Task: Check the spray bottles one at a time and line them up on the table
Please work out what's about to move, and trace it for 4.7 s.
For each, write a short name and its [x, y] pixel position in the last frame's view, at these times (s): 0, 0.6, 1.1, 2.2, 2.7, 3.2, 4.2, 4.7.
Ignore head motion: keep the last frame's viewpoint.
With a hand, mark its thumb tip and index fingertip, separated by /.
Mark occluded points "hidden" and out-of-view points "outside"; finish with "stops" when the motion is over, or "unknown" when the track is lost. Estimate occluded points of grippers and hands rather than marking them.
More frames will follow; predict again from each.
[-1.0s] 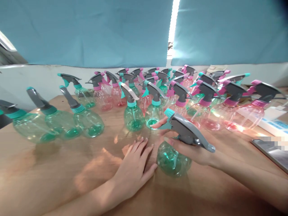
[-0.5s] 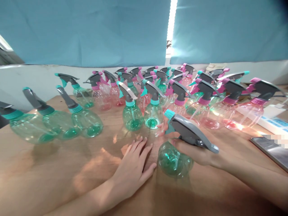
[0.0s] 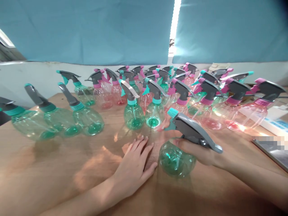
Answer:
right hand: [175, 140]/[166, 136] [166, 140]/[171, 147] [171, 141]/[184, 150] unknown

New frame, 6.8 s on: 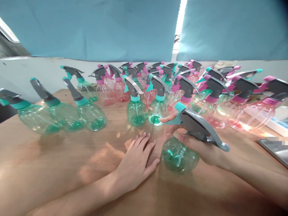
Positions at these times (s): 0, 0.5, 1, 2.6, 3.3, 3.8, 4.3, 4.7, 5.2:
green spray bottle with grey and teal trigger: [183, 145] [182, 145] [182, 145] [183, 146] [183, 145] [183, 145] [182, 146] [182, 145] [169, 148]
left hand: [158, 160]/[155, 143] [159, 160]/[156, 144] [159, 160]/[156, 143] [158, 159]/[156, 143] [158, 159]/[156, 143] [157, 159]/[156, 144] [157, 160]/[155, 143] [159, 163]/[159, 145] [168, 181]/[158, 141]
right hand: [176, 135]/[167, 127] [176, 135]/[166, 123] [176, 135]/[164, 124] [180, 136]/[183, 136] unknown

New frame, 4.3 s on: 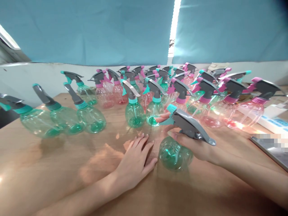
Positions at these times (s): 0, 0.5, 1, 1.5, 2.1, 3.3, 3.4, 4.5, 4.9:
green spray bottle with grey and teal trigger: [178, 144] [177, 144] [166, 147] [124, 149] [116, 129] [113, 114] [112, 112] stops
green spray bottle with grey and teal trigger: [135, 109] [135, 109] [135, 109] [135, 109] [135, 109] [135, 109] [135, 109] [132, 117] [139, 142]
left hand: [156, 159]/[154, 143] [157, 162]/[157, 145] [166, 178]/[155, 141] unknown
right hand: [171, 133]/[157, 120] [170, 132]/[156, 115] [154, 136]/[144, 118] [100, 137]/[102, 129] [104, 131]/[111, 124] [104, 117]/[113, 105] [104, 118]/[113, 106] [130, 97]/[137, 105] [134, 122]/[146, 131]

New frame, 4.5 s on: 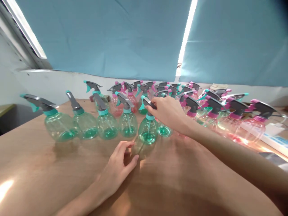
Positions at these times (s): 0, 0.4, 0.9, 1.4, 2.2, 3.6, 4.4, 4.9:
green spray bottle with grey and teal trigger: [149, 124] [157, 149] [183, 158] [191, 153] [186, 145] stops
left hand: [136, 154]/[135, 147] [162, 172]/[149, 138] [191, 182]/[179, 141] unknown
right hand: [150, 106]/[156, 113] [161, 128]/[171, 136] [190, 164]/[183, 139] [183, 135]/[182, 133] [178, 130]/[188, 135] [176, 132]/[171, 127] [177, 132]/[172, 126] [177, 132]/[173, 132]

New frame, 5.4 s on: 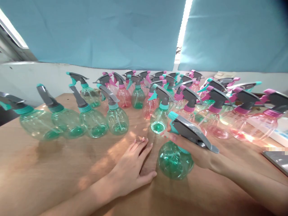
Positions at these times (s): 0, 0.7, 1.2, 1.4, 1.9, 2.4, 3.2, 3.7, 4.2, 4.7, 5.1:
right hand: [167, 134]/[174, 142] [167, 134]/[164, 130] [166, 134]/[163, 127] [166, 134]/[163, 128] [167, 136]/[164, 128] [166, 135]/[163, 128] [168, 134]/[168, 138] [169, 136]/[169, 141] [167, 139]/[163, 130] stops

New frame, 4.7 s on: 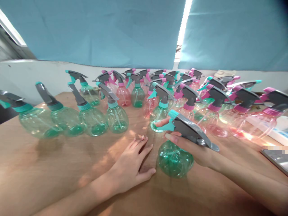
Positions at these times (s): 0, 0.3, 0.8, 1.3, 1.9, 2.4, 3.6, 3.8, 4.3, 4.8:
right hand: [166, 136]/[161, 128] [166, 136]/[163, 127] [166, 136]/[163, 127] [166, 136]/[162, 128] [167, 134]/[166, 133] [168, 133]/[167, 135] [167, 135]/[159, 119] [167, 136]/[158, 121] [166, 136]/[159, 124] [165, 135]/[160, 127]

